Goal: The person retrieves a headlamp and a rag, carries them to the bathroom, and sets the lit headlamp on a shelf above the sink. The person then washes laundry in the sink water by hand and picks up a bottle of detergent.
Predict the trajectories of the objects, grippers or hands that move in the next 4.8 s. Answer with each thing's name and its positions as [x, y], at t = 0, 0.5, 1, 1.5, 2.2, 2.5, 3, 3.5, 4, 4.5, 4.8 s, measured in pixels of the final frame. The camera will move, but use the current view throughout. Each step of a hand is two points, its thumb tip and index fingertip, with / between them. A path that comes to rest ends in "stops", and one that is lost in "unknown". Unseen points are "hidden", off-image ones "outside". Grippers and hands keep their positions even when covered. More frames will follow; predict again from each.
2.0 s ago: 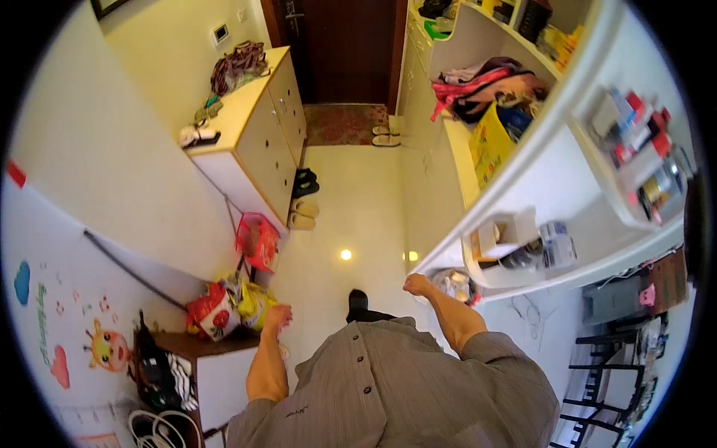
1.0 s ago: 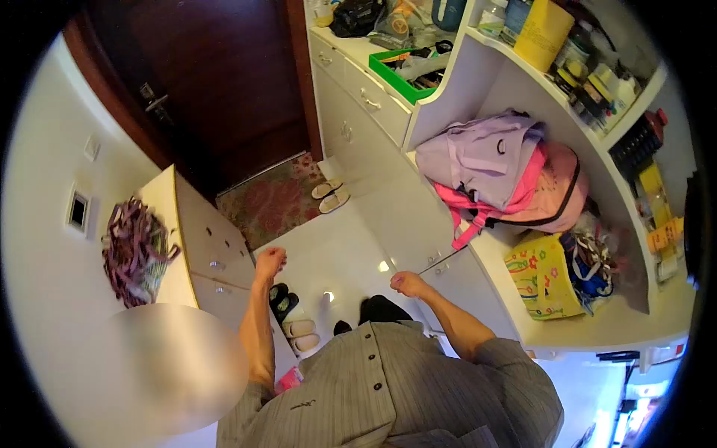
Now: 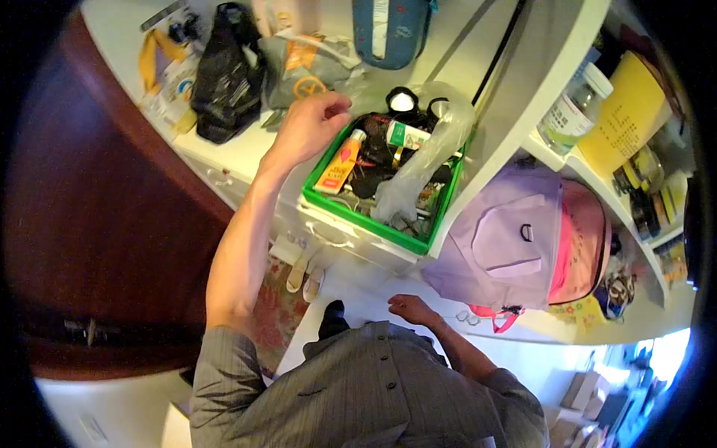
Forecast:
black headlamp with straps: [400, 106] [405, 108] [378, 90] [292, 46] [177, 152] [272, 300] [393, 375] [353, 392] [307, 363] [323, 368] [322, 363]
orange tube with white cap: [341, 164] [341, 164] [341, 164] [341, 164] [341, 164] [341, 164] [341, 164] [341, 164] [341, 164] [323, 310] [328, 322]
left hand: [346, 118]/[344, 105] [395, 113]/[417, 90] [364, 103]/[376, 66] [287, 74]/[241, 61] [165, 162]/[136, 154] [277, 302]/[263, 275] [410, 365]/[404, 351] [340, 335]/[338, 329] [292, 325]/[290, 320] [322, 319]/[317, 313] [324, 326]/[324, 326]
right hand: [389, 309]/[390, 303] [373, 310]/[377, 305] [370, 312]/[374, 306] [372, 323]/[377, 318] [348, 312]/[347, 301] [391, 330]/[387, 317] [399, 379]/[404, 363] [371, 393]/[364, 386] [317, 365]/[313, 360] [327, 370]/[327, 365] [329, 366]/[329, 360]

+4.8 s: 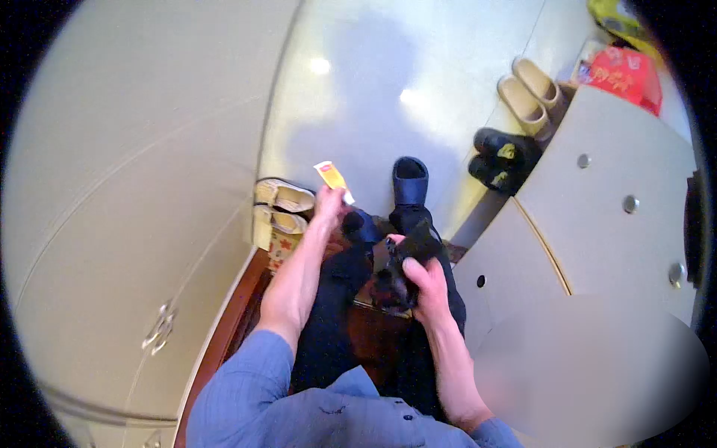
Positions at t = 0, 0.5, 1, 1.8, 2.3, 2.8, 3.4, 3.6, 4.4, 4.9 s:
orange tube with white cap: [334, 180] [189, 437] hidden hidden hidden hidden hidden hidden hidden hidden
left hand: [343, 188]/[343, 185] outside/[189, 437] unknown

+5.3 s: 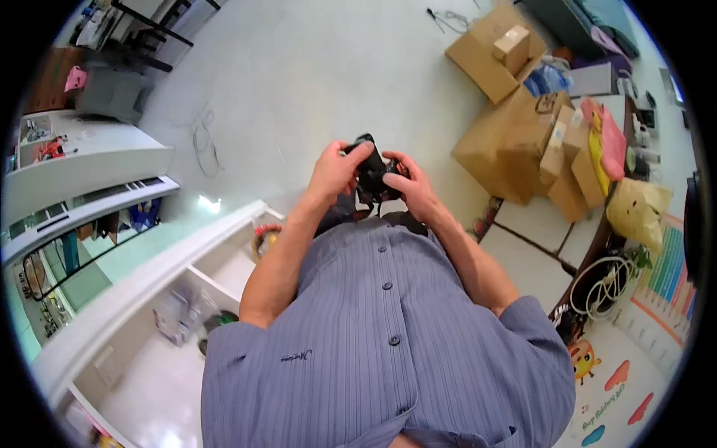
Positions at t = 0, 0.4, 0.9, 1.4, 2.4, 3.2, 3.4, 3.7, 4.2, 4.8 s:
black headlamp with straps: [372, 171] [343, 51] outside outside hidden hidden hidden hidden hidden hidden
left hand: [370, 145]/[357, 153] [340, 28]/[332, 46] [242, 41]/[240, 51] outside outside unknown
right hand: [387, 177]/[384, 156] [355, 47]/[356, 48] outside outside unknown

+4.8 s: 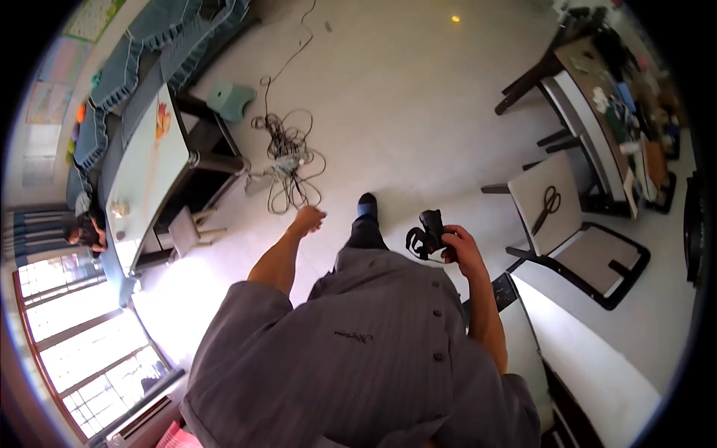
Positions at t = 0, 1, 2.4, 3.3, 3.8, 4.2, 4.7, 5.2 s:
black headlamp with straps: [430, 235] [332, 180] [394, 314] [483, 438] outside outside outside [576, 437]
grey-green rag: [272, 174] [278, 160] [351, 239] [539, 412] [532, 447] outside outside [584, 440]
left hand: [326, 214]/[322, 220] [293, 171]/[293, 172] [350, 230]/[359, 226] [534, 392]/[531, 388] [538, 428]/[533, 426] [540, 443]/[536, 442] [562, 441]/[558, 439] [584, 429]/[582, 428]
right hand: [445, 236]/[443, 230] [340, 179]/[339, 178] [401, 332]/[406, 318] [477, 447]/[482, 440] outside outside outside [578, 438]/[579, 434]

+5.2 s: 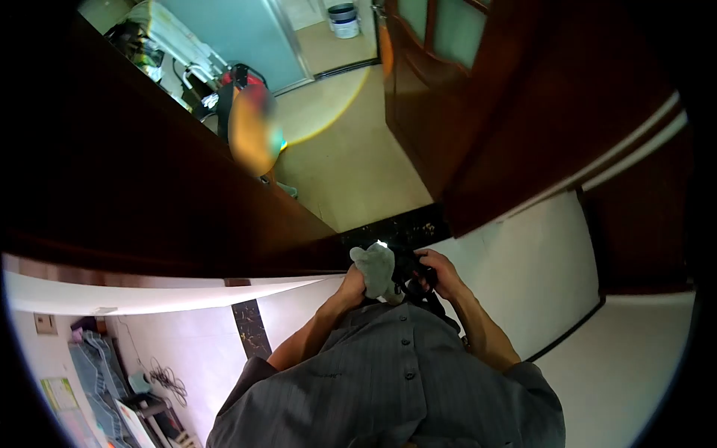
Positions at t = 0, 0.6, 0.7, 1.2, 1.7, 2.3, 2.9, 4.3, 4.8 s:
black headlamp with straps: [414, 269] [397, 169] [394, 165] [332, 74] [271, 60] [225, 71] [192, 51] outside [172, 3]
grey-green rag: [375, 270] [366, 213] [372, 208] [314, 154] [251, 136] [195, 143] [186, 120] [168, 107] [189, 85]
left hand: [375, 253]/[384, 253] [364, 201]/[371, 202] [372, 189]/[377, 195] [301, 145]/[306, 147] [232, 142]/[241, 136] [176, 155]/[179, 148] [166, 127]/[169, 128] [161, 106]/[158, 109] [182, 85]/[168, 86]
right hand: [424, 258]/[415, 254] [415, 160]/[401, 158] [411, 153]/[399, 151] [341, 76]/[333, 66] [280, 58]/[270, 53] [236, 78]/[227, 72] [202, 41]/[196, 44] outside outside

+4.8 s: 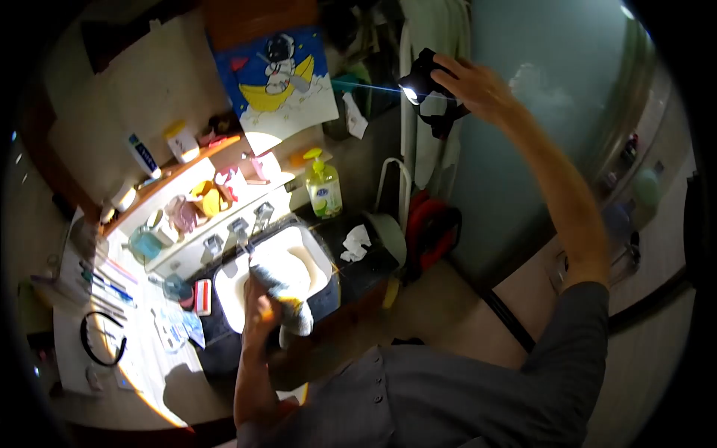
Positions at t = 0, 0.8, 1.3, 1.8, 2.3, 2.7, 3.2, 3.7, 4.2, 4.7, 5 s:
black headlamp with straps: [427, 84] [415, 133] [414, 140] [425, 118] [407, 149] [403, 146] [400, 128] [406, 104] [431, 91] [413, 75] [379, 64]
grey-green rag: [282, 300] [424, 231] [420, 193] [424, 176] [409, 217] [401, 210] [392, 189] [405, 166] [442, 180] [411, 210] [395, 215]
left hand: [280, 284]/[268, 258] [394, 176]/[395, 178] [387, 146]/[405, 147] [394, 132]/[420, 134] [393, 173]/[415, 176] [377, 158]/[406, 163] [363, 135]/[388, 139] [375, 112]/[398, 113] [433, 148]/[431, 150] [392, 185]/[397, 186] [371, 189]/[379, 190]
right hand: [464, 84]/[440, 75] [441, 125]/[431, 118] [440, 157]/[425, 147] [461, 112]/[446, 107] [428, 152]/[419, 129] [438, 132]/[422, 123] [430, 123]/[415, 117] [429, 92]/[416, 85] [437, 97]/[427, 81] [424, 75]/[409, 58] [383, 64]/[366, 50]

